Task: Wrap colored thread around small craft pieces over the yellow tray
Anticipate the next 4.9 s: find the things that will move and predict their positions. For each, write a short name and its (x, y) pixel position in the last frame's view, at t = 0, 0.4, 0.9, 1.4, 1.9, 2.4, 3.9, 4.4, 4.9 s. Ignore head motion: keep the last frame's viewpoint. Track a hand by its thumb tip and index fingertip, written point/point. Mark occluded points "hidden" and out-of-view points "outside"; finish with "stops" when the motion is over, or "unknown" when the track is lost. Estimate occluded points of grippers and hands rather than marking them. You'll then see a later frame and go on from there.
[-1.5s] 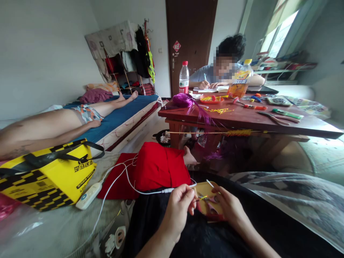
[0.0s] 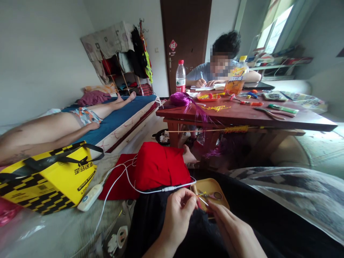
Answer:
small yellow and white craft piece: (203, 201) (203, 200) (202, 198) (207, 204) (269, 191) (270, 193) (222, 218) (227, 247) (206, 238)
wooden spool of red thread: (199, 205) (199, 205) (199, 205) (199, 203) (199, 202) (209, 206) hidden hidden hidden
left hand: (196, 197)/(197, 204) (196, 196)/(198, 205) (196, 197)/(198, 204) (205, 206)/(209, 215) (197, 192)/(196, 192) (212, 201)/(212, 201) outside unknown
right hand: (216, 215)/(203, 202) (216, 214)/(203, 200) (216, 214)/(203, 201) (210, 207)/(204, 201) (268, 179)/(263, 182) (266, 182)/(260, 188) (220, 222)/(230, 241) (219, 218)/(227, 242) (206, 244)/(218, 254)

